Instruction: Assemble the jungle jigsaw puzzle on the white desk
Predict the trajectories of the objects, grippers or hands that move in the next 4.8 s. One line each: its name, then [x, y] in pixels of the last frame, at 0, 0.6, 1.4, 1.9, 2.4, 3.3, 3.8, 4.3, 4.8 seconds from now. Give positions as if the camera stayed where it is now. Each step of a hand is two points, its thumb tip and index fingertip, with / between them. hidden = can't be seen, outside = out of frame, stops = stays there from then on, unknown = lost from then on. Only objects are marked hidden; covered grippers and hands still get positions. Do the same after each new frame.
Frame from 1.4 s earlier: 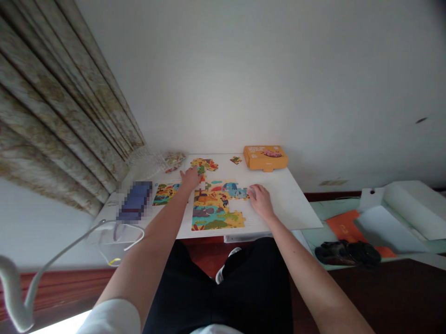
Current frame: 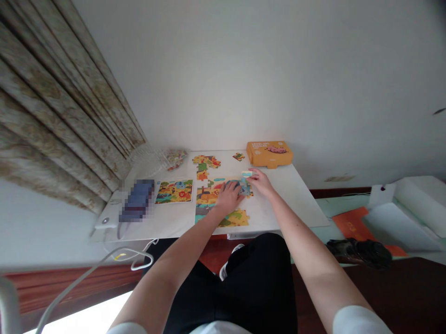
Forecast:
green treetop puzzle piece: hidden hidden hidden hidden hidden hidden [201, 161] [200, 159] [221, 172]
mostly yellow puzzle piece: [198, 160] [198, 160] [198, 160] hidden hidden [203, 159] [211, 159] stops
left hand: [243, 195]/[242, 187] [243, 195]/[242, 189] [242, 191]/[242, 185] [215, 164]/[211, 154] [213, 162]/[212, 156] [204, 163]/[202, 156] [210, 169]/[203, 160] [200, 166]/[200, 152] [222, 181]/[219, 168]
right hand: [246, 178]/[247, 171] [244, 182]/[243, 176] [246, 193]/[243, 189] [245, 193]/[243, 189] [244, 193]/[243, 189] [244, 193]/[243, 189] [244, 193]/[244, 189] [246, 191]/[245, 188] [247, 187]/[247, 188]

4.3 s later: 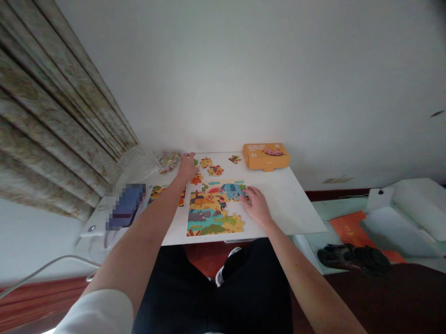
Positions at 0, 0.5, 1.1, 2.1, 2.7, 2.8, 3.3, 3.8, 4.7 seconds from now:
green treetop puzzle piece: [194, 162] [216, 176] [230, 196] [249, 184] stops
yellow multicolored puzzle piece: [212, 171] [212, 171] [212, 171] [212, 171] [212, 171] [212, 171] [212, 171] [215, 171] [207, 180]
left hand: [195, 169]/[195, 155] [217, 185]/[213, 172] [230, 206]/[228, 194] [242, 198]/[243, 191] [241, 197]/[243, 191] [241, 197]/[243, 191] [240, 197]/[242, 191] [218, 176]/[216, 168] [208, 187]/[206, 174]
right hand: [242, 196]/[241, 192] [242, 192]/[243, 192] [232, 202]/[234, 206] [253, 176]/[251, 176] [246, 191]/[244, 185] [247, 190]/[244, 184] [246, 190]/[244, 185] [252, 186]/[250, 183] [251, 187]/[250, 185]

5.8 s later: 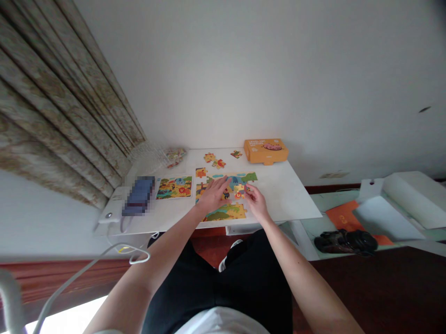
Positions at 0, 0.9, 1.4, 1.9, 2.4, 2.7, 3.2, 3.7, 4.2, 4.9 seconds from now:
yellow multicolored puzzle piece: [240, 191] [269, 178] [266, 179] stops
orange and yellow puzzle piece: [201, 172] [201, 171] [206, 159] [204, 168] stops
mostly yellow puzzle piece: [210, 158] [210, 158] [210, 158] [210, 158] [210, 157] [209, 158] [231, 174] [237, 192] [238, 192] [235, 196]
left hand: [229, 200]/[232, 181] [201, 176]/[203, 168] [204, 161]/[199, 160] [204, 169]/[200, 165] [212, 161]/[207, 154] [211, 161]/[206, 156] [231, 180]/[225, 171] [236, 196]/[232, 195] [233, 204]/[227, 188] [228, 207]/[228, 196]
right hand: [243, 193]/[244, 186] [272, 180]/[272, 176] [269, 182]/[271, 175] [268, 183]/[269, 176] [270, 182]/[268, 177] [268, 180]/[269, 177] [266, 178]/[270, 177] [244, 192]/[245, 189] [240, 194]/[241, 187] [236, 193]/[234, 192]

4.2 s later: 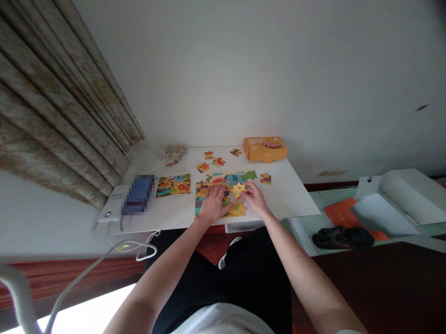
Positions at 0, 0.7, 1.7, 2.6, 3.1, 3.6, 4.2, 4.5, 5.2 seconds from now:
yellow multicolored puzzle piece: [266, 178] [266, 178] [266, 178] [266, 178] [261, 187] [266, 185] stops
red and yellow puzzle piece: [220, 161] [220, 161] [220, 161] [220, 161] [220, 161] [220, 161] [218, 160] [217, 160] [247, 195]
left hand: [233, 202]/[227, 186] [228, 204]/[228, 194] [226, 203]/[231, 197] [240, 213]/[238, 198] [240, 214]/[238, 199] [212, 168]/[212, 161] [220, 163]/[215, 160] [212, 161]/[213, 155] [242, 197]/[250, 197]
right hand: [240, 192]/[241, 185] [236, 191]/[234, 190] [229, 209]/[229, 197] [265, 183]/[266, 176] [261, 192]/[262, 184] [269, 190]/[263, 183] [266, 185]/[265, 182] [267, 185]/[266, 182] [243, 200]/[244, 195]

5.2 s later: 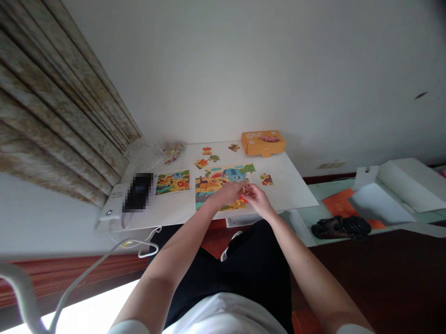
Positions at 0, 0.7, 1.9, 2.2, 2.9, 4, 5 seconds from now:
yellow multicolored puzzle piece: [266, 179] [266, 179] [266, 179] [266, 179] [262, 185] [255, 182] [253, 182]
left hand: [240, 192]/[248, 191] [242, 204]/[238, 187] [238, 198]/[236, 188] [240, 200]/[243, 191] [246, 200]/[245, 191] stops
right hand: [241, 194]/[242, 189] [247, 181]/[247, 178] [241, 191]/[238, 186] [248, 187]/[244, 181] [261, 190]/[260, 181] [255, 188]/[249, 180] [252, 188]/[247, 182]

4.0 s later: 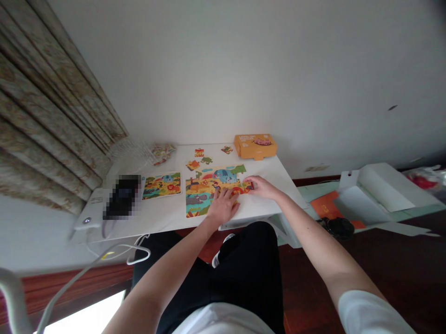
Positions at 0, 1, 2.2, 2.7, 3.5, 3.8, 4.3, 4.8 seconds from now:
orange and yellow puzzle piece: [193, 165] [193, 165] [192, 164] [215, 170] [236, 197] [252, 197] stops
left hand: [238, 204]/[238, 195] [237, 204]/[239, 195] [193, 168]/[191, 159] [208, 174]/[205, 169] [232, 199]/[227, 195] [237, 202]/[239, 193] [240, 206]/[241, 196] [239, 205]/[240, 196]
right hand: [248, 191]/[243, 183] [245, 192]/[241, 185] [248, 187]/[247, 184] [254, 185]/[253, 183] [240, 205]/[237, 195] [252, 204]/[251, 197] [252, 202]/[249, 193] [249, 205]/[245, 193]

